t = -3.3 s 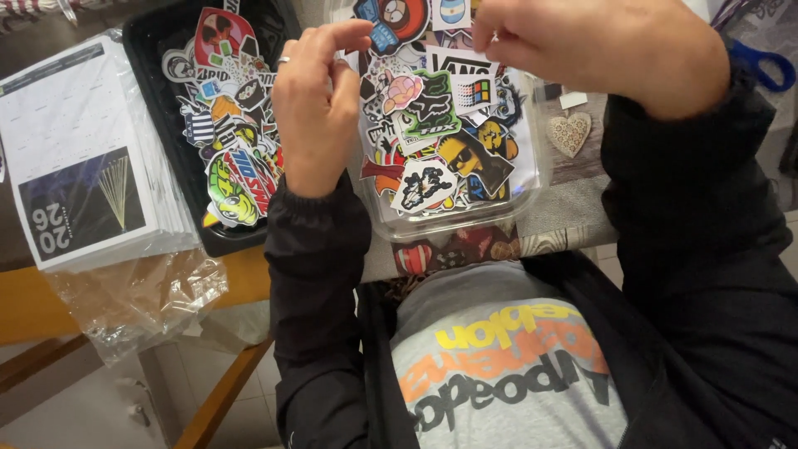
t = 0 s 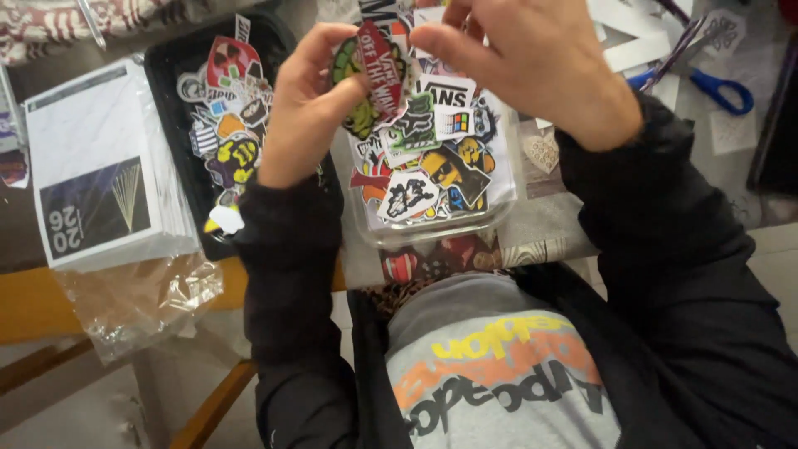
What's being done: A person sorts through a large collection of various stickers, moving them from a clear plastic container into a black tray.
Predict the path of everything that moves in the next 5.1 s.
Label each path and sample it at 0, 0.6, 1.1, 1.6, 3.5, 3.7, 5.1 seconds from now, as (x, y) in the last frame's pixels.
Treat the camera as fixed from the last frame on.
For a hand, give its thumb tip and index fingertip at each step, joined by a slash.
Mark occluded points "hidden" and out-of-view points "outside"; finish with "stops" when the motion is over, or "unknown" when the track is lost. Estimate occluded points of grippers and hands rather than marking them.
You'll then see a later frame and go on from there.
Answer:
red Vans Off The Wall sticker: (379, 67) (386, 48) (435, 117) (438, 101) stops
green and yellow turtle sticker: (354, 90) (376, 90) (337, 54) (353, 33) hidden (450, 46) (433, 121)
black bear sticker with X eyes: hidden hidden hidden hidden (356, 37) (352, 40) (430, 93)
round red Santa Cruz sticker: hidden hidden hidden hidden (380, 23) (376, 29) (346, 10)
Marlboro logo sticker: (380, 7) hidden hidden (295, 31) (293, 64) (288, 62) (278, 64)
left hand: (369, 75)/(368, 50) (388, 84)/(391, 54) (344, 57)/(339, 39) (358, 52)/(346, 58) (357, 60)/(380, 55) (355, 63)/(351, 94) (355, 63)/(368, 57)
right hand: (416, 38)/(438, 25) (413, 52)/(422, 43) (452, 104)/(459, 102) (400, 38)/(413, 19) unknown

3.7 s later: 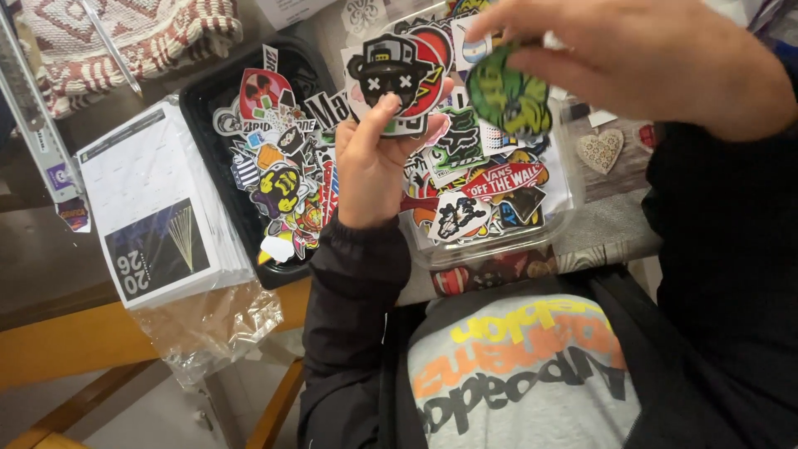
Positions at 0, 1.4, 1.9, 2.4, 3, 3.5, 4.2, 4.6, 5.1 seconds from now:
green and yellow turtle sticker: (511, 92) (512, 202) stops
black bear sticker with X eyes: (390, 75) (476, 118) (448, 209) stops
round red Santa Cruz sticker: (426, 80) (393, 66) (410, 71) (495, 73) (494, 169) stops
pink flower sticker: hidden (349, 82) (364, 94) (390, 77) (438, 96) (496, 72) (508, 141) (520, 171) (521, 165)
AGV Italian flag logo sticker: hidden hidden hidden (425, 99) (443, 123) (408, 87) (383, 80) (390, 80) (443, 82)
Marlboro logo sticker: (327, 107) (317, 112) (329, 112) (339, 105) (380, 116) (338, 99) (315, 97) (319, 100) (360, 100)
left hand: (395, 97)/(394, 131) (396, 100)/(408, 89) (414, 109)/(425, 91) (406, 113)/(375, 149) (444, 128)/(455, 108) (409, 110)/(398, 122) (380, 101)/(364, 122) (390, 99)/(395, 98) (434, 118)/(444, 107)
right hand: (508, 79)/(470, 60) (496, 120)/(467, 97) (446, 69)/(487, 43) (517, 59)/(494, 51) (454, 89)/(473, 47) (503, 71)/(490, 53) (500, 133)/(519, 118) (492, 149)/(512, 142) (455, 64)/(482, 58)

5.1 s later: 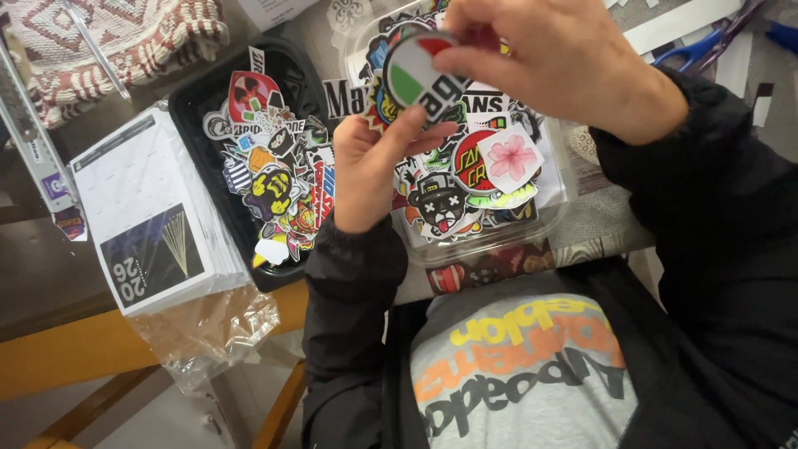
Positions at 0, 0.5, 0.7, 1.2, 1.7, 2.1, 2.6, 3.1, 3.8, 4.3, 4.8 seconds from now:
AGV Italian flag logo sticker: (424, 75) (478, 27) (461, 132) (464, 169) stops
green hand sticker: hidden (383, 71) (351, 71) (417, 71) (452, 152) stops
yellow and blue sun sticker: hidden (355, 87) (327, 87) (383, 81) (389, 83) (407, 104) (409, 109) (438, 62) (432, 71) (427, 78) (427, 78)
purple and black round sticker: hidden hidden hidden hidden hidden hidden hidden (354, 105) (428, 95) (460, 76) (488, 59)
Marlboro logo sticker: (347, 97) (318, 92) (293, 99) (339, 89) (332, 92) (364, 90) (356, 75) (295, 72) (391, 51) (416, 34) (440, 19)
white Ruta 40 sticker: hidden hidden hidden hidden hidden hidden hidden hidden (412, 128) (393, 87) (414, 125)
left hand: (422, 113)/(432, 102) (381, 101)/(384, 108) (360, 98)/(363, 111) (397, 102)/(413, 100) (383, 99)/(399, 90) (403, 108)/(394, 53) (371, 96)/(400, 73) (312, 99)/(336, 84) (401, 110)/(404, 92) (358, 94)/(374, 69) (406, 98)/(396, 72)
right hand: (442, 58)/(469, 51) (498, 19)/(522, 17) (462, 99)/(444, 77) (446, 57)/(460, 50) (441, 63)/(431, 47) (421, 75)/(431, 56) (432, 85)/(446, 84) (471, 57)/(478, 72) (424, 69)/(435, 62) unknown

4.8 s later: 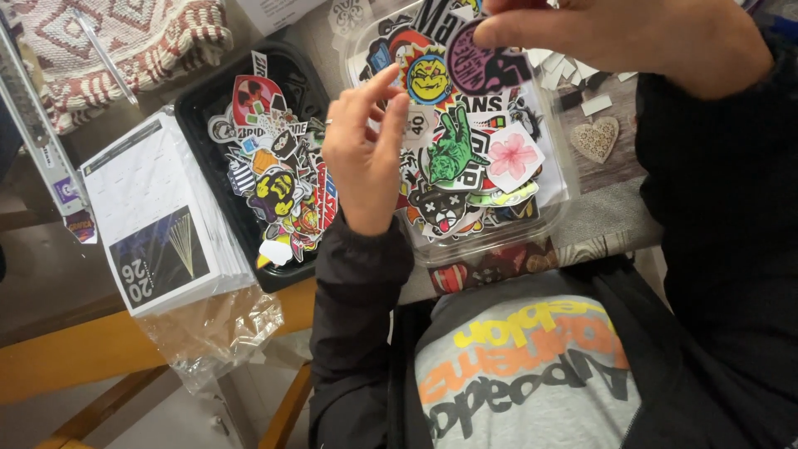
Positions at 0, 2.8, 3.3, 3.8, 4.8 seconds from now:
purple and black round sticker: (485, 59) (487, 103) stops
Marlboro logo sticker: (439, 20) (395, 64) stops
left hand: (403, 99)/(394, 73) (437, 95)/(376, 42) (248, 222)/(234, 195) (249, 205)/(236, 196) (247, 171)/(229, 174)

